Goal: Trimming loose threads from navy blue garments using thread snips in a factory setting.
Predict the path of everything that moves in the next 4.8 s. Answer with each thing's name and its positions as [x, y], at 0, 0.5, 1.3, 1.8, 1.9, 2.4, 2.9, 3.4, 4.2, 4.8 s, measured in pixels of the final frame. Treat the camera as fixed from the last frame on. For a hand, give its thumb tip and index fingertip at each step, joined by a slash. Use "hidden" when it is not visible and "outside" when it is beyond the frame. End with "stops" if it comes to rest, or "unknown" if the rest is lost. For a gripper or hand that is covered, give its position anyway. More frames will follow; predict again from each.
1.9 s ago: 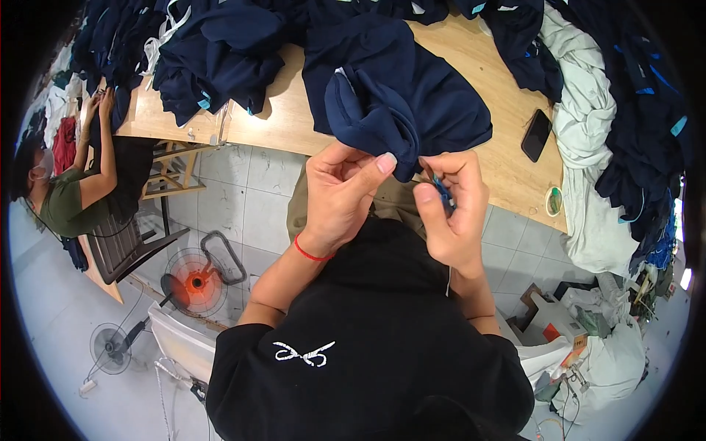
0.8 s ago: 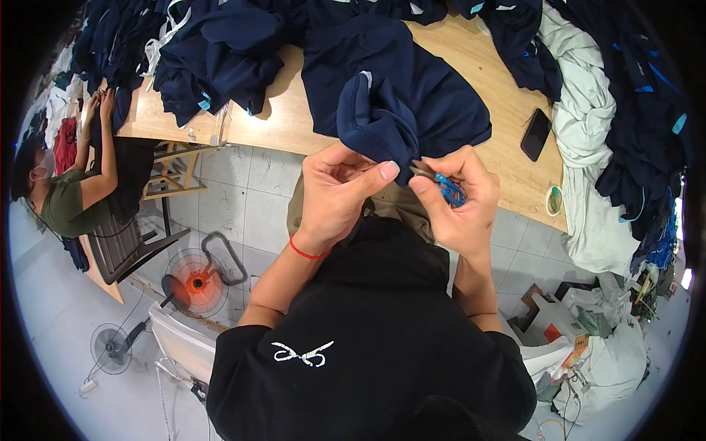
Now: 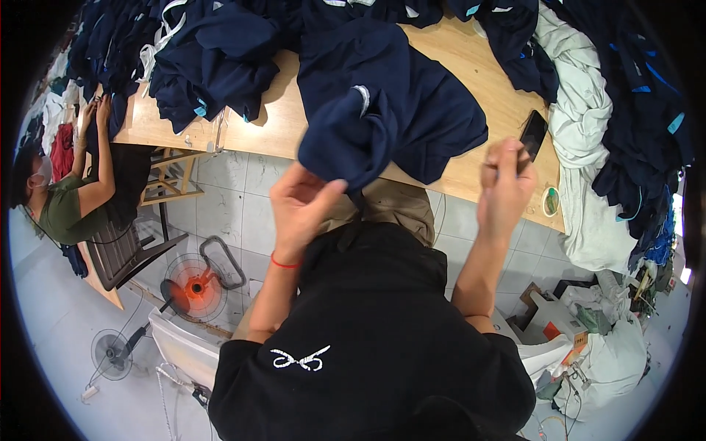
navy blue shirt with white logo: [386, 101] [385, 100] [376, 105] [384, 75] [395, 89] [380, 121] stops
blue thread snips: [492, 171] [463, 143] [445, 93] [532, 110] [527, 136] [458, 138] [446, 219] [369, 259] [379, 249] [454, 192]
left hand: [342, 182]/[328, 150] [353, 150]/[346, 137] [326, 55]/[292, 47] [276, 53]/[280, 37] [284, 102]/[291, 87] [322, 151]/[312, 133] [330, 281]/[333, 278] [328, 287]/[334, 277] [331, 284]/[339, 277] [327, 288]/[333, 284]
right hand: [488, 146]/[487, 149] [451, 137]/[460, 135] [427, 84]/[442, 76] [506, 95]/[512, 83] [503, 129]/[507, 119] [438, 123]/[454, 117] [432, 205]/[427, 203] [357, 269]/[344, 257] [362, 255]/[362, 250] [431, 188]/[429, 185]

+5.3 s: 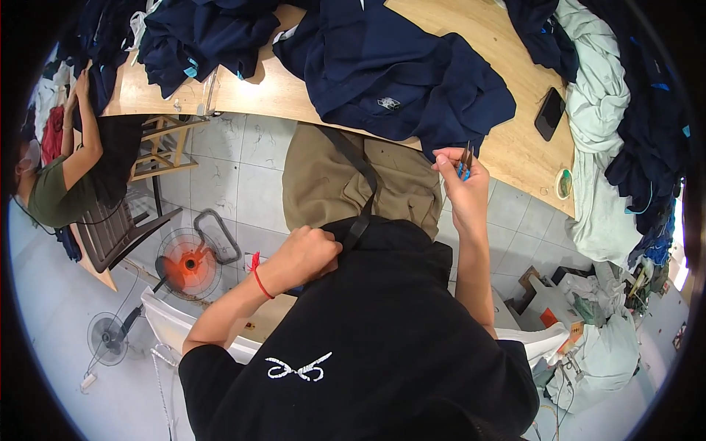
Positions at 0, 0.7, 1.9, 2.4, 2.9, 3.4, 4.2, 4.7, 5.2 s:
blue thread snips: [464, 165] [463, 159] [469, 157] [473, 166] [456, 148] [428, 158] hidden hidden hidden
left hand: [331, 262]/[328, 258] [328, 256]/[331, 252] [324, 259]/[326, 255] [324, 251]/[320, 247] [320, 251]/[320, 248] [327, 247]/[327, 238] [320, 233]/[329, 225] [324, 230]/[333, 220] [326, 231]/[334, 220]
right hand: [441, 156]/[438, 153] [438, 151]/[435, 150] [447, 149]/[444, 146] [451, 155]/[449, 151] [431, 142]/[428, 140] [407, 156]/[404, 154] unknown

